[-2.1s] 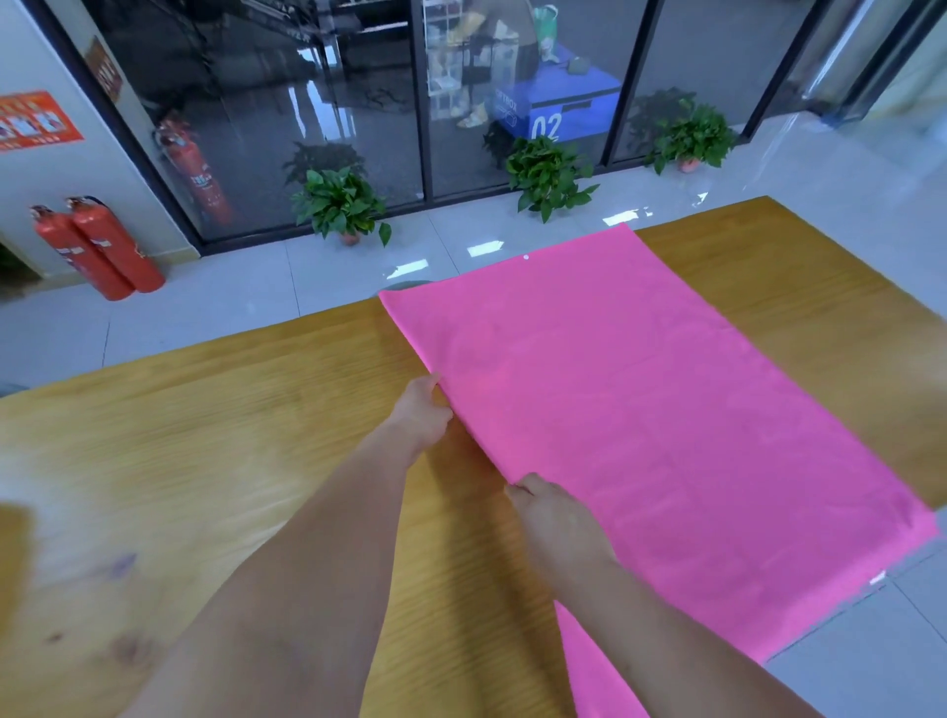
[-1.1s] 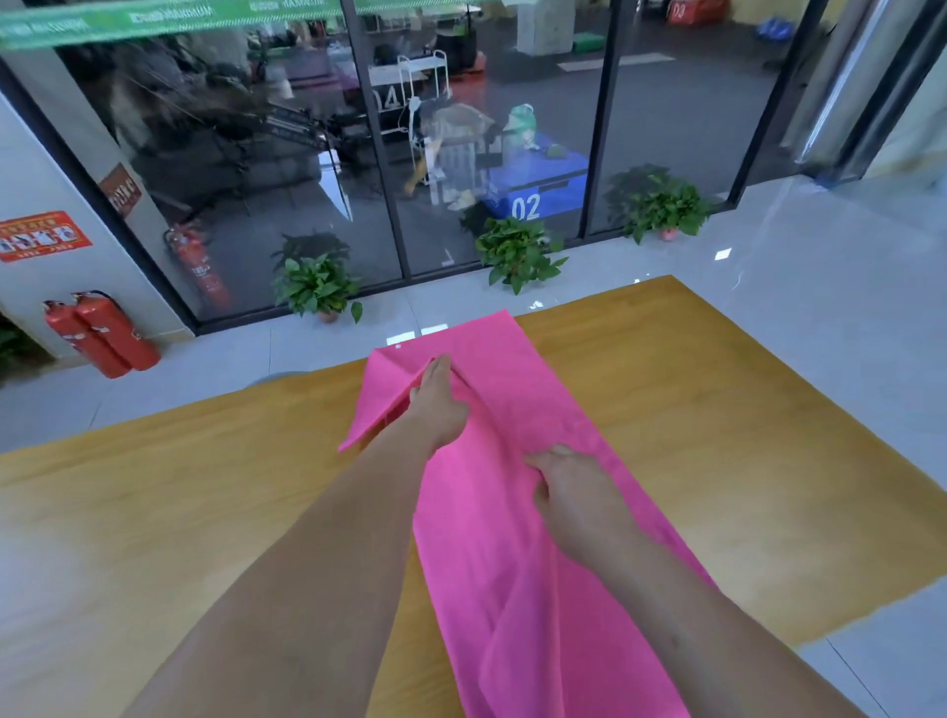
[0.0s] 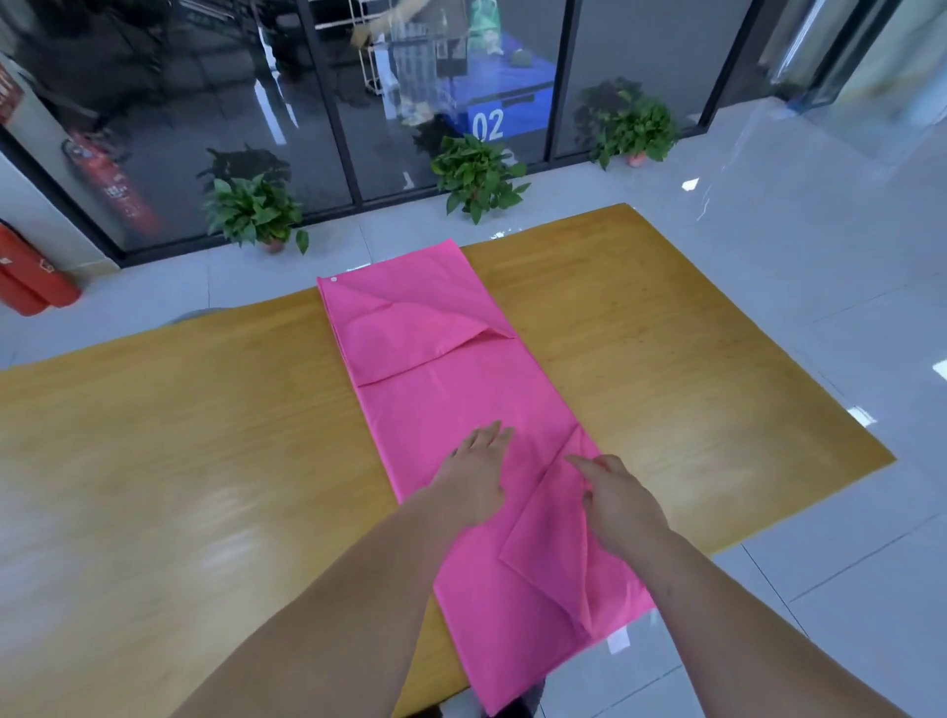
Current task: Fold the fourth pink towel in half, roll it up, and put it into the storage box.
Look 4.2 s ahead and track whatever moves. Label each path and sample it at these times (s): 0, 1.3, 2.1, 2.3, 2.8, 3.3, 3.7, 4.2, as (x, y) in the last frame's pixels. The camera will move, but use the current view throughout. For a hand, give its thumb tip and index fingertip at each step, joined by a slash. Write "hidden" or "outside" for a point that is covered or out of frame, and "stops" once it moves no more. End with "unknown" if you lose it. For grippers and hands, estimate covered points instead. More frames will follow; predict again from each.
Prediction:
pink towel: (459, 407) (511, 449) (521, 465) (511, 464) (516, 466) (513, 466) stops
left hand: (486, 485)/(505, 421) (673, 595)/(658, 575) (470, 693)/(463, 687) outside outside outside/(463, 706) outside/(485, 683) (478, 716)/(460, 717)
right hand: (596, 496)/(568, 456) (684, 537)/(660, 550) (681, 550)/(664, 542) (681, 575)/(661, 573) (690, 574)/(677, 576) (693, 604)/(683, 597) (697, 604)/(702, 597) (673, 608)/(691, 599)

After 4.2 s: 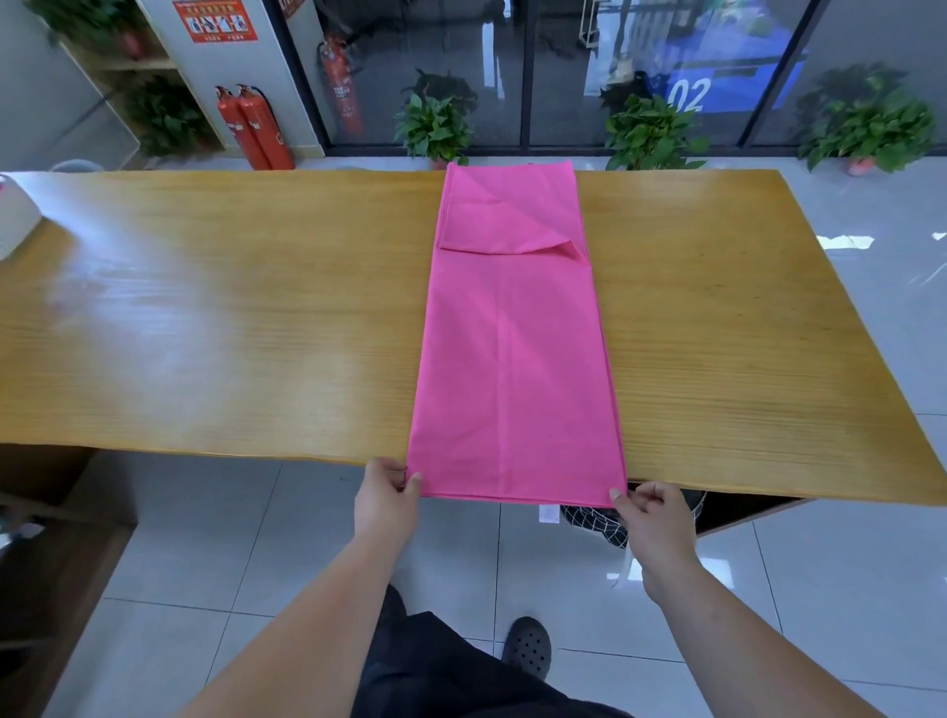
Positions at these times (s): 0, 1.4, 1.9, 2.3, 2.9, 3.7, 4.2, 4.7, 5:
pink towel: (513, 314) (495, 349) (498, 367) (501, 389) (481, 388) (484, 358) (503, 339) (503, 317) (503, 293)
left hand: (415, 474)/(403, 470) (372, 524)/(369, 525) (428, 498)/(445, 436) (441, 472)/(453, 426) (444, 389)/(455, 354) (445, 329)/(445, 281) (478, 295)/(469, 269) (475, 287)/(464, 259) (518, 222)/(510, 193)
right hand: (609, 491)/(631, 494) (616, 543)/(597, 534) (552, 494)/(549, 445) (538, 458)/(545, 434) (502, 403)/(503, 371) (501, 311)/(503, 287) (563, 259)/(559, 244) (564, 236)/(554, 217) (556, 209)/(548, 185)

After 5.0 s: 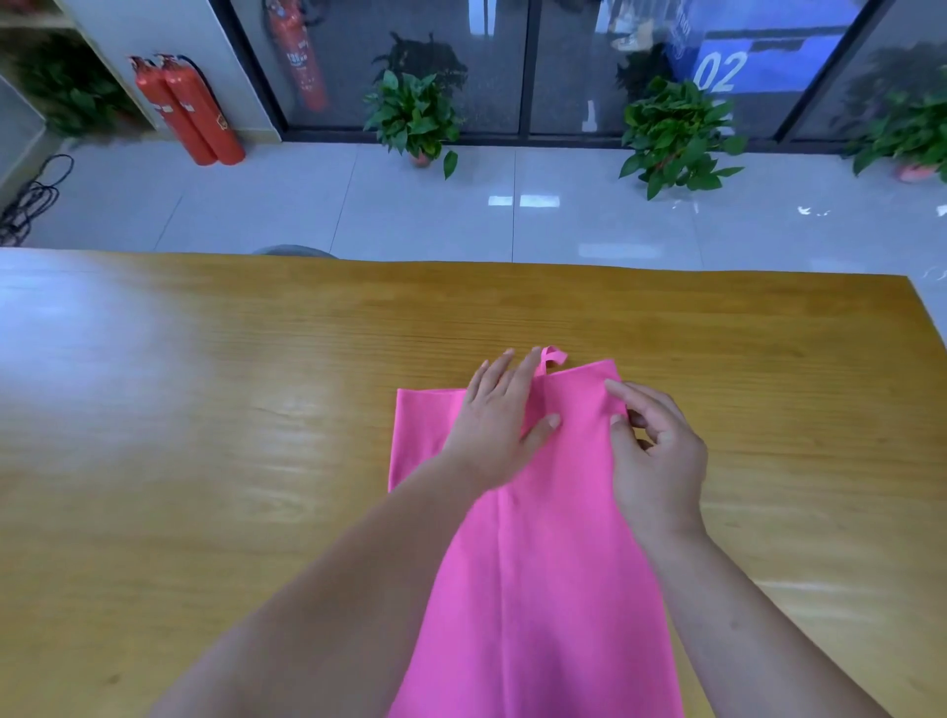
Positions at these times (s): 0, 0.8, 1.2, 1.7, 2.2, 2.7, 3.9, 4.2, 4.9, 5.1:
pink towel: (533, 577) (512, 560) (520, 556) (513, 567) (521, 581) (522, 566) (537, 525) (539, 485) (547, 482) (549, 466)
left hand: (552, 416)/(536, 355) (416, 383)/(418, 373) (448, 416)/(447, 378) (485, 448)/(462, 397) (498, 482)/(483, 427) (496, 497)/(478, 440) (488, 562)/(471, 497) (521, 506)/(503, 450) (482, 566)/(463, 501) (522, 590)/(509, 521)
right hand: (619, 420)/(607, 384) (618, 432)/(601, 400) (602, 412)/(610, 376) (534, 434)/(563, 393) (538, 475)/(565, 424) (541, 511)/(568, 455) (576, 559)/(611, 502) (548, 505)/(576, 452) (594, 567)/(625, 508) (551, 585)/(582, 524)

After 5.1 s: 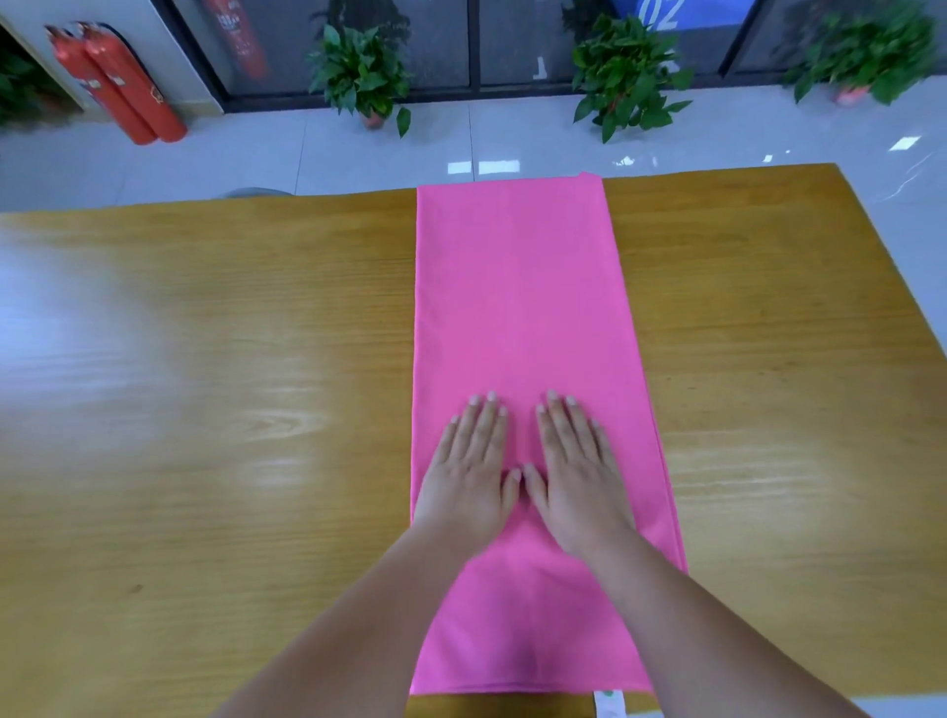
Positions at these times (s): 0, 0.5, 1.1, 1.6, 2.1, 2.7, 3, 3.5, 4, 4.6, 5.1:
pink towel: (527, 378) (529, 376) (532, 377) (529, 415) (528, 451) (537, 425) (537, 425) (537, 425) (540, 431) (517, 427) (531, 416)
left hand: (509, 467)/(491, 411) (490, 546)/(476, 480) (490, 600)/(461, 527) (511, 700)/(484, 609) outside/(448, 644) (396, 547)/(403, 471) (363, 443)/(388, 388) (375, 368)/(368, 324) (414, 367)/(414, 323) (376, 358)/(385, 324) (407, 338)/(427, 320)
right hand: (534, 459)/(558, 404) (568, 534)/(596, 472) (601, 584)/(645, 524) (583, 684)/(597, 599) (616, 715)/(614, 636) (464, 562)/(482, 490) (411, 507)/(444, 443) (393, 485)/(435, 436) (413, 521)/(415, 464) (397, 488)/(389, 429) (452, 465)/(442, 420)

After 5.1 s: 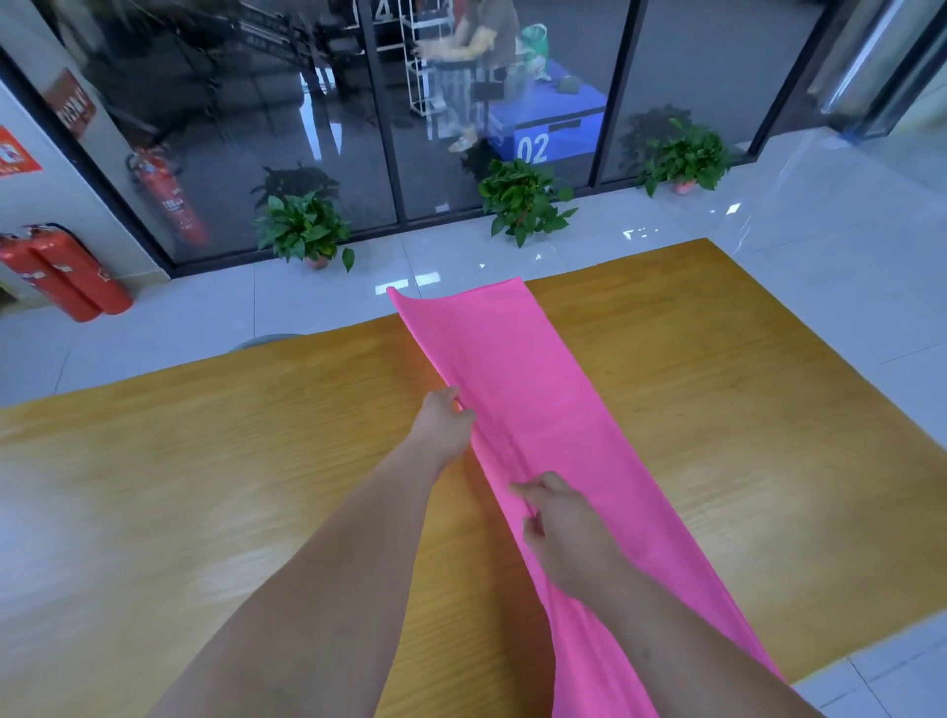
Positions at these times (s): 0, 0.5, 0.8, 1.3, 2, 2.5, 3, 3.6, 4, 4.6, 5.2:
pink towel: (570, 466) (582, 467) (597, 480) (585, 456) (605, 476) (617, 491) (629, 497) (626, 491) (624, 490) (687, 511) (626, 534)
left hand: (464, 422)/(471, 405) (590, 391)/(567, 356) (606, 437)/(592, 395) (615, 538)/(620, 473) outside/(699, 649) outside/(715, 693) outside/(704, 695) outside outside (769, 686)/(766, 692) outside
right hand: (534, 519)/(512, 482) (657, 477)/(631, 446) (662, 489)/(646, 456) (700, 565)/(679, 518) (787, 690)/(745, 645) (792, 705)/(761, 694) (823, 706)/(800, 700) (843, 717)/(817, 704) outside/(818, 717) (899, 634)/(900, 610) outside

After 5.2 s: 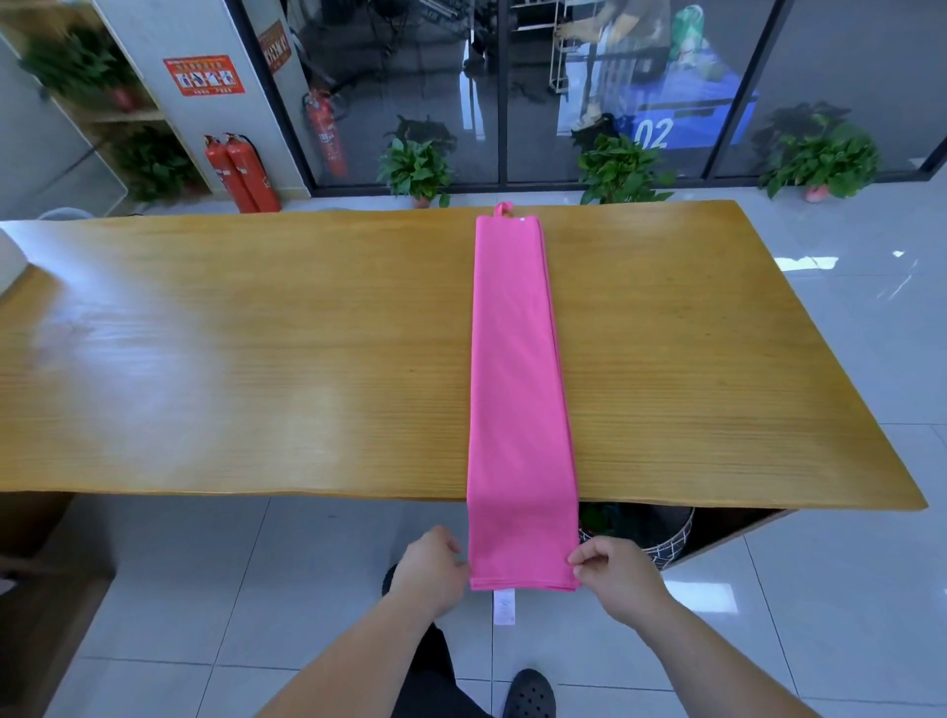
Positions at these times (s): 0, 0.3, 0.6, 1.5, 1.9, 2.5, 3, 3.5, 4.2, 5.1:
pink towel: (515, 378) (517, 389) (516, 389) (511, 340) (511, 327) (513, 311) (514, 303) (511, 303) (515, 300) (514, 292)
left hand: (461, 563)/(458, 553) (482, 507)/(494, 458) (489, 471)/(496, 439) (490, 304)/(492, 275) (491, 289)/(488, 266) (492, 290)/(491, 268) (491, 288)/(475, 262) (486, 285)/(475, 264) (480, 280)/(474, 261) (479, 279)/(476, 260)
right hand: (580, 575)/(572, 572) (549, 508)/(550, 474) (531, 471)/(543, 465) (526, 294)/(531, 281) (531, 263)/(536, 254) (542, 244)/(533, 236) (484, 274)/(478, 251) (489, 267)/(489, 243) (491, 263)/(492, 243) (487, 274)/(495, 253)

